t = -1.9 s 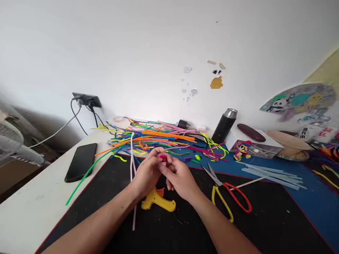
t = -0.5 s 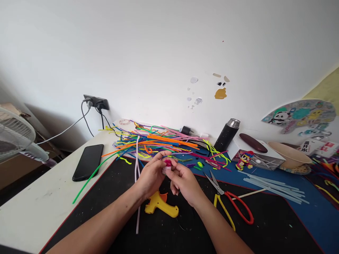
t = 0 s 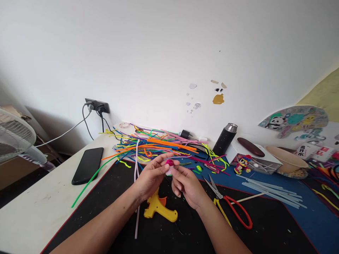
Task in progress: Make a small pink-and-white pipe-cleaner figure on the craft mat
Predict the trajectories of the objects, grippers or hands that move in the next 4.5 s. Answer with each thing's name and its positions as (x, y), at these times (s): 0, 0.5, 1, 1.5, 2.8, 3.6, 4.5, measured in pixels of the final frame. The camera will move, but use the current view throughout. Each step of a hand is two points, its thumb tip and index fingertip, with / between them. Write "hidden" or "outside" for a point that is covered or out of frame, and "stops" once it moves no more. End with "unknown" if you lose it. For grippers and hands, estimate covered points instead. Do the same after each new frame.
left hand: (171, 165)/(172, 155) (170, 163)/(171, 153) (171, 164)/(172, 157) (171, 164)/(172, 161) (172, 171)/(174, 157) (175, 177)/(176, 158) (174, 175)/(176, 162)

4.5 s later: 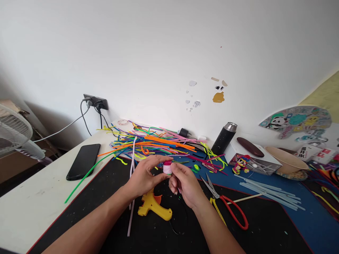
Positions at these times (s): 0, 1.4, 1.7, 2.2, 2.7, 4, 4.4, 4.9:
right hand: (171, 163)/(171, 174) (172, 163)/(172, 165) (173, 164)/(172, 166) (174, 166)/(175, 171) (175, 168)/(177, 171) (175, 165)/(172, 166) (174, 166)/(173, 169) (175, 169)/(177, 174)

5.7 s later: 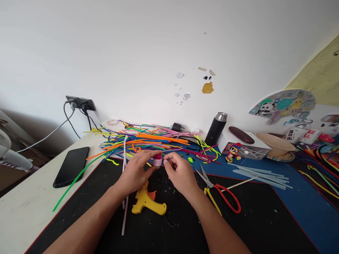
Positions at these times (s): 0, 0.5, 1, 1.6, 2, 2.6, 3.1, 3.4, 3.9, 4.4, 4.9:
left hand: (156, 164)/(162, 153) (159, 166)/(165, 157) (158, 168)/(165, 161) (156, 162)/(157, 149) (157, 164)/(160, 151) (156, 163)/(159, 151) (154, 162)/(158, 150) (157, 166)/(161, 152) (161, 170)/(165, 155) (163, 169)/(165, 153) (159, 166)/(160, 150)
right hand: (166, 161)/(164, 162) (166, 161)/(165, 162) (167, 164)/(169, 167) (169, 161)/(172, 166) (166, 162)/(165, 164) (162, 167)/(157, 154) (162, 162)/(157, 157) (163, 158)/(162, 156) (164, 158)/(166, 162) (166, 154)/(168, 163) (163, 162)/(162, 163)

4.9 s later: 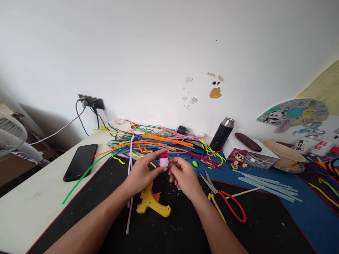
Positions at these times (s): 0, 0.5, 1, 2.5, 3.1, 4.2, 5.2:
pink-and-white pipe-cleaner figure: (164, 159) (163, 160) (162, 160) (166, 166) (166, 167) (165, 163) (168, 161)
left hand: (165, 167)/(166, 151) (162, 166)/(165, 152) (160, 165)/(164, 152) (166, 172)/(171, 158) (165, 174)/(170, 159) (163, 169)/(169, 155) (167, 165)/(171, 153)
right hand: (169, 164)/(167, 165) (168, 162)/(165, 155) (166, 164)/(163, 155) (173, 163)/(169, 164) (173, 164)/(169, 167) (170, 160)/(166, 159) (171, 158)/(172, 166)

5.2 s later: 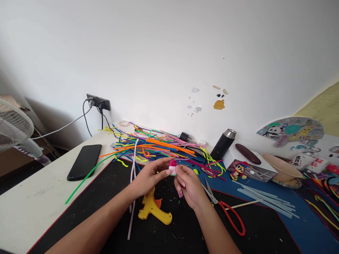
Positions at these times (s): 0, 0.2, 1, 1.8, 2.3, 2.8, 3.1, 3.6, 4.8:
left hand: (172, 171)/(176, 159) (174, 171)/(175, 164) (169, 164)/(169, 164) (167, 165)/(169, 162) (169, 166)/(166, 166) (169, 166)/(170, 163) (169, 165)/(171, 163) (170, 169)/(172, 158) (170, 166)/(172, 160)
right hand: (176, 165)/(176, 173) (174, 167)/(174, 174) (176, 164)/(176, 178) (174, 166)/(167, 178) (171, 167)/(170, 179) (172, 167)/(173, 180) (172, 167)/(172, 182) (175, 166)/(176, 179) (174, 167)/(177, 178)

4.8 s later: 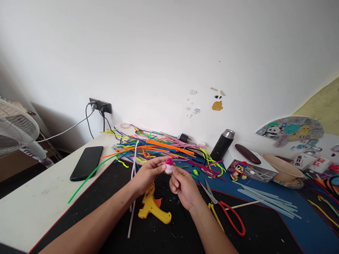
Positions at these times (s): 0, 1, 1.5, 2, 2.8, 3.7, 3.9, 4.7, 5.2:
right hand: (173, 167)/(176, 178) (168, 168)/(168, 178) (172, 167)/(174, 180) (171, 167)/(171, 180) (172, 166)/(175, 180) (166, 168)/(164, 170) (165, 169)/(163, 172) (164, 169)/(163, 172) (162, 171)/(164, 174)

